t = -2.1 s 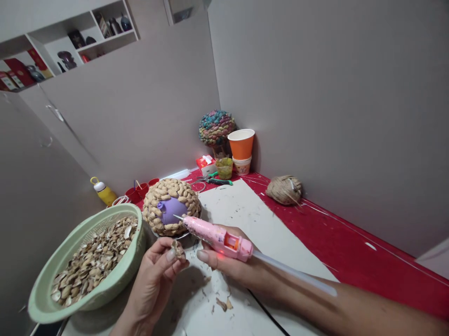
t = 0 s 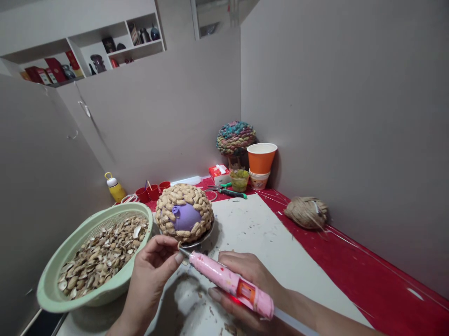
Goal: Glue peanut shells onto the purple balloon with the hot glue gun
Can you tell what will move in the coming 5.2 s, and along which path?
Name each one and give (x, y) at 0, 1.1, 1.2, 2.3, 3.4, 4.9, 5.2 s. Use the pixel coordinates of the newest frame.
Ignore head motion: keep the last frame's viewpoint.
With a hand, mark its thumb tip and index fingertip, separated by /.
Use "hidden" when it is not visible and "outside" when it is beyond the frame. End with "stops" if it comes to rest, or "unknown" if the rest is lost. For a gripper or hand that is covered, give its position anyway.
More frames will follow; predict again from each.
pink hot glue gun: (230, 282) (240, 246) (239, 244) (230, 244) (229, 255) stops
peanut shell piece: (180, 248) (191, 252) (191, 252) (186, 230) (190, 233) stops
left hand: (181, 253)/(174, 245) (194, 258)/(187, 253) (194, 256)/(187, 253) (187, 232)/(182, 229) (193, 237)/(187, 234) (190, 235)/(185, 232) (188, 236)/(182, 230)
right hand: (213, 292)/(232, 293) (218, 257)/(217, 255) (218, 251)/(218, 251) (219, 253)/(231, 254) (214, 256)/(230, 260) stops

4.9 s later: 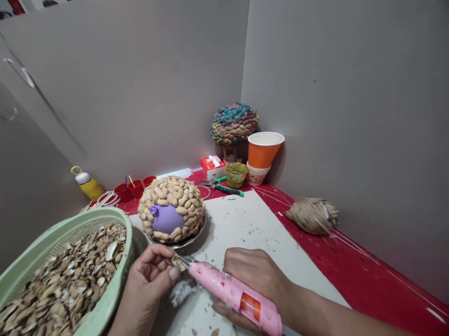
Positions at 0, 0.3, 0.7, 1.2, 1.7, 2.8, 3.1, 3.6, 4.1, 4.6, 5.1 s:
left hand: (179, 266)/(172, 257) (177, 266)/(168, 254) (178, 266)/(169, 254) (172, 266)/(164, 255) (170, 266)/(161, 255) (174, 264)/(166, 255) (175, 268)/(170, 259) (175, 265)/(167, 256) (176, 267)/(169, 259) (176, 265)/(169, 259) (173, 263)/(166, 257)

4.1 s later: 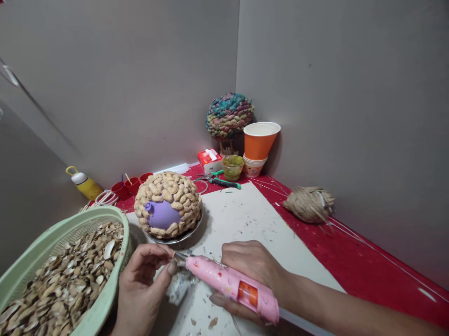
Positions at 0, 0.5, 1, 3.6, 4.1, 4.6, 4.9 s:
pink hot glue gun: (231, 284) (231, 286) (231, 290) (196, 167) (194, 168) stops
peanut shell piece: (173, 258) (174, 256) (172, 254) (133, 237) (158, 215) (174, 217) hidden
left hand: (172, 262)/(165, 255) (172, 260)/(165, 255) (170, 259)/(162, 253) (128, 246)/(128, 242) (142, 235)/(160, 224) (160, 240)/(177, 234) (163, 232)/(177, 228)
right hand: (210, 294)/(233, 289) (212, 296)/(233, 290) (211, 295)/(234, 290) (180, 174)/(183, 182) unknown

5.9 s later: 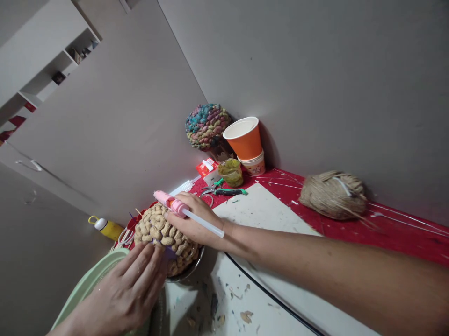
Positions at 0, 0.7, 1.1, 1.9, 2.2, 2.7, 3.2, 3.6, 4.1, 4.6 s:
pink hot glue gun: (172, 204) (172, 204) (171, 205) (172, 209) (167, 222) (167, 224) (169, 221) (168, 222) (167, 226) (167, 226)
purple balloon covered in peanut shells: (166, 240) (168, 239) (169, 239) (165, 240) (153, 247) (149, 252) stops
left hand: (154, 279)/(167, 265) (151, 267)/(162, 257) (152, 262)/(162, 255) (154, 272)/(161, 265) (152, 280)/(160, 271) (155, 251)/(145, 227) (160, 251)/(148, 217) (162, 251)/(151, 218) stops
right hand: (172, 213)/(180, 216) (171, 214)/(178, 216) (169, 213)/(176, 216) (165, 220)/(172, 219) (160, 240)/(161, 229) (161, 241)/(158, 231) (163, 234)/(160, 229) (162, 238)/(159, 231) (159, 244)/(158, 231) (159, 244)/(158, 231)

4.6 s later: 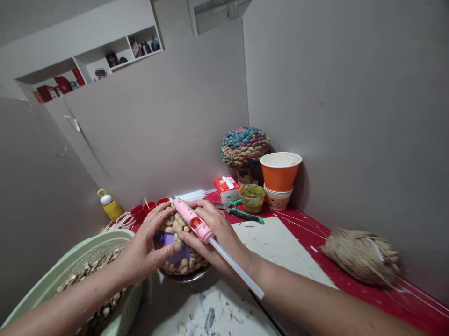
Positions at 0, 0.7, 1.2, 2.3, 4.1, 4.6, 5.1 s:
pink hot glue gun: (194, 220) (198, 214) (198, 215) (197, 215) (268, 254) (267, 252) (262, 261)
purple balloon covered in peanut shells: (181, 239) (182, 240) (181, 239) (180, 240) (173, 244) stops
left hand: (179, 243)/(177, 210) (180, 243)/(179, 210) (179, 244)/(179, 210) (177, 235)/(179, 210) outside outside/(162, 294) (170, 328)/(129, 270)
right hand: (182, 234)/(184, 222) (185, 221)/(182, 213) (186, 220)/(182, 211) (186, 221)/(183, 215) (239, 255)/(240, 247) (243, 251)/(241, 247) (240, 256)/(239, 251)

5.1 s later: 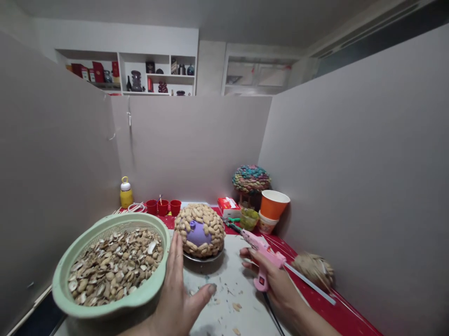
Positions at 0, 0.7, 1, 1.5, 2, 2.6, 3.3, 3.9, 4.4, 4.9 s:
pink hot glue gun: (264, 253) (259, 254) (259, 253) (259, 252) (258, 254) (264, 243) (242, 219) (273, 224) (306, 227) (313, 214)
purple balloon covered in peanut shells: (199, 231) (199, 231) (199, 231) (203, 227) (203, 228) (203, 227) (205, 226) (215, 211) (219, 212) (214, 213)
left hand: (203, 279)/(179, 236) (203, 250)/(178, 219) (203, 241)/(181, 218) (204, 235)/(184, 214) (202, 233)/(184, 215) (201, 234)/(186, 217) (204, 237)/(187, 217) (210, 236)/(187, 214) (208, 235)/(194, 215) (197, 229)/(200, 223)
right hand: (250, 247)/(246, 246) (247, 250)/(243, 248) (247, 248)/(242, 252) (246, 247)/(239, 253) (245, 248)/(238, 253) (251, 238)/(244, 236) (230, 216)/(226, 218) (255, 222)/(246, 211) (278, 221)/(268, 199) unknown

